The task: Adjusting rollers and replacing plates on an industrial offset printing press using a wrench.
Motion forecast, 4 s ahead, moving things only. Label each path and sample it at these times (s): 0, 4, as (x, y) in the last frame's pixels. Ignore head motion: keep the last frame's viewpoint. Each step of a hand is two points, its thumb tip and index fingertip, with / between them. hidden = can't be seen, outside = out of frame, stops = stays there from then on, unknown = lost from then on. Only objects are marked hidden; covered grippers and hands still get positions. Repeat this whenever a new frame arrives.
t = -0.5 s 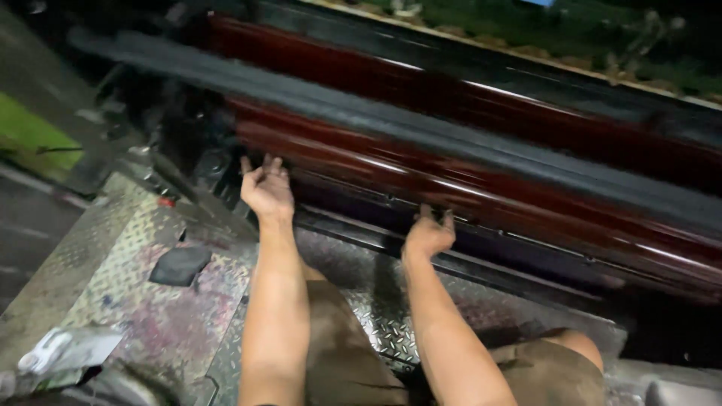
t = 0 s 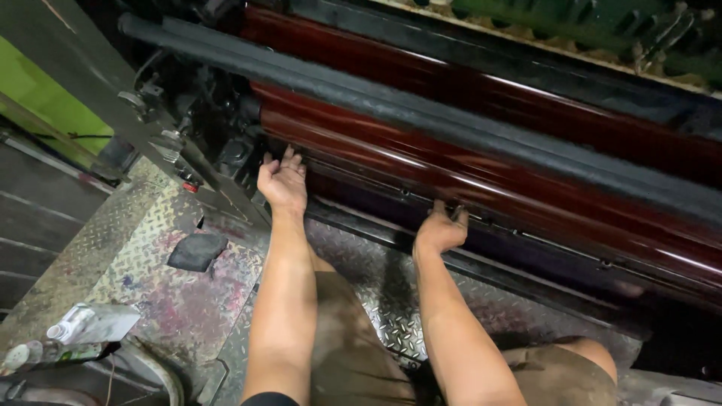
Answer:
left hand: (273, 164)/(269, 146) (394, 194)/(387, 192)

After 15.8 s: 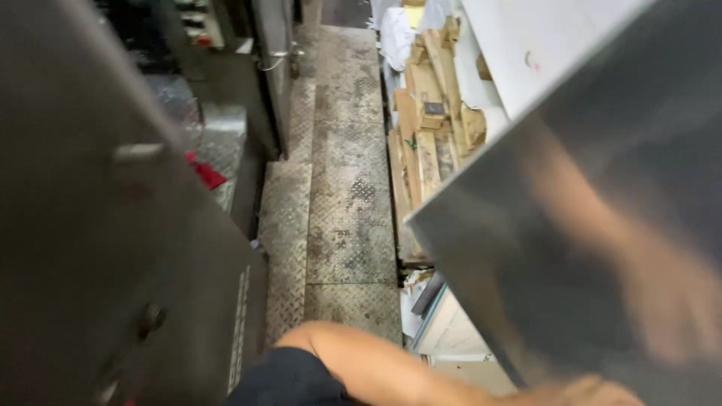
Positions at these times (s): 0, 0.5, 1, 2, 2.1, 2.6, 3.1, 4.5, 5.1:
metal wrench: hidden hidden hidden (463, 196) (450, 200) (312, 101) (205, 132) outside (186, 170)
thin metal printing plate: hidden (686, 120) (480, 128) stops
hinged metal safety grille with handles: hidden hidden hidden hidden (130, 45) (130, 45) (130, 45) outside hidden

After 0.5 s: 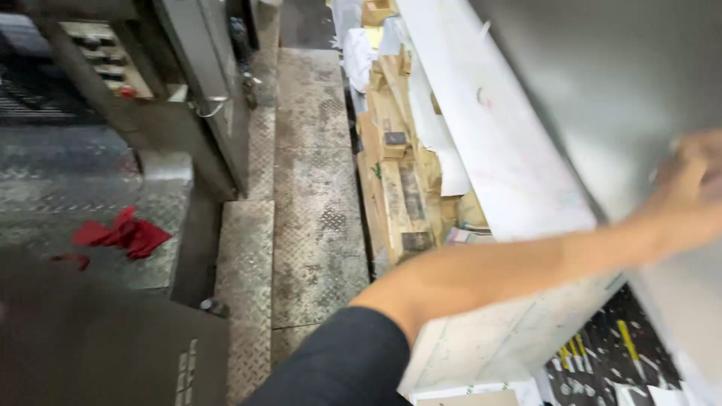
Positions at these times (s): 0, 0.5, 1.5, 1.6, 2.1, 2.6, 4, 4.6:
metal wrench: hidden hidden (425, 184) (413, 190) (244, 106) (121, 152) outside (99, 201)
thin metal printing plate: (626, 107) (429, 122) stops
left hand: outside/(681, 143) (559, 211)/(547, 183) (286, 286)/(280, 287) (280, 294)/(275, 294) (233, 305)/(226, 306) (87, 255)/(66, 246) outside unknown

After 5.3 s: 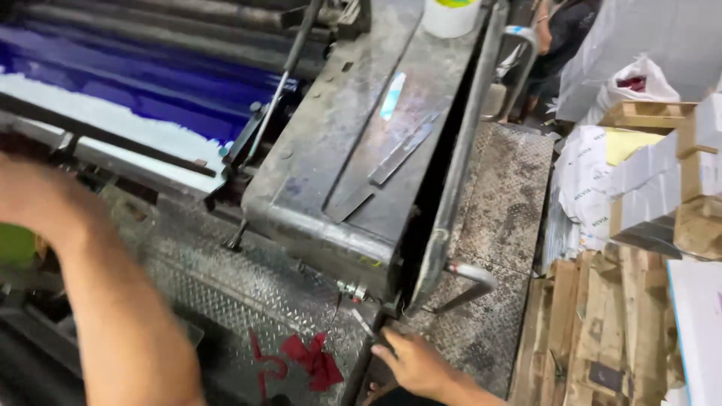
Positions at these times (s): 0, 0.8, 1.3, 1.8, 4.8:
metal wrench: (371, 330) (390, 355) (345, 332) (317, 294) hidden
hinged metal safety grille with handles: (73, 122) (107, 87) (98, 62) outside (342, 69)
left hand: outside/(20, 104) (102, 160)/(117, 129) (108, 146)/(122, 117) (182, 121)/(200, 111) unknown
right hand: (377, 350)/(378, 334) (394, 372)/(397, 355) (348, 344)/(359, 337) (319, 306)/(333, 303) unknown

